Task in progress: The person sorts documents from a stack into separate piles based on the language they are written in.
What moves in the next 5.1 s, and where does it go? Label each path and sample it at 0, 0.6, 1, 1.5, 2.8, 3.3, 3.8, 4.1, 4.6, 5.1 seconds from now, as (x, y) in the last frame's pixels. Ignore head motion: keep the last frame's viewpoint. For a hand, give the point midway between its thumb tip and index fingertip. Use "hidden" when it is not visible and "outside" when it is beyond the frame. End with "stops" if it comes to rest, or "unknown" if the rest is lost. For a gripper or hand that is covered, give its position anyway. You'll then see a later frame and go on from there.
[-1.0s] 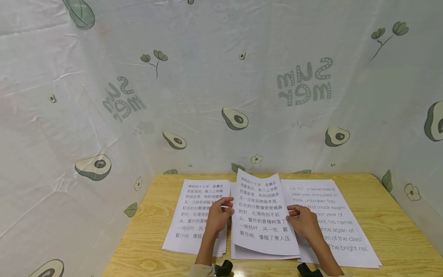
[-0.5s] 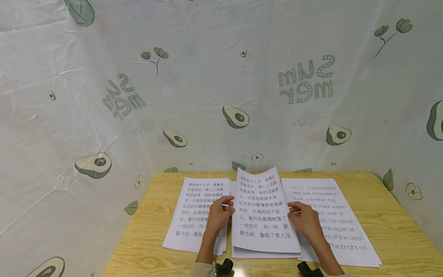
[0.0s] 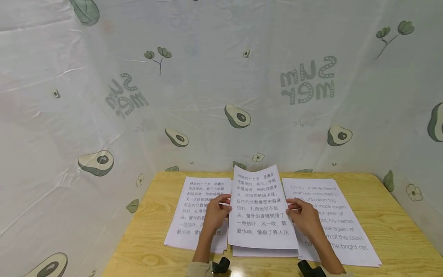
white sheet with Chinese text: (260, 209) (241, 207) (223, 208) (208, 209) (203, 211) stops
left hand: (235, 202) (217, 202) (201, 202) (187, 203) (181, 201) (202, 200) (226, 200) (236, 203) (238, 209) (239, 209)
right hand: (290, 206) (271, 204) (254, 207) (238, 209) (241, 208) (267, 205) (292, 205) (295, 208) (292, 213) (290, 213)

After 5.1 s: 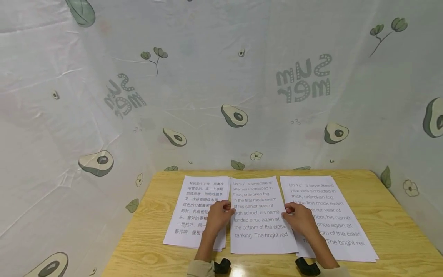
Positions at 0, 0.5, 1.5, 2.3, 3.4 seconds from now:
white sheet with English text: (259, 212) (259, 212) (260, 207) (280, 207) (318, 212)
left hand: (237, 207) (237, 206) (236, 200) (253, 202) (289, 204)
right hand: (288, 210) (289, 207) (291, 204) (312, 202) (352, 208)

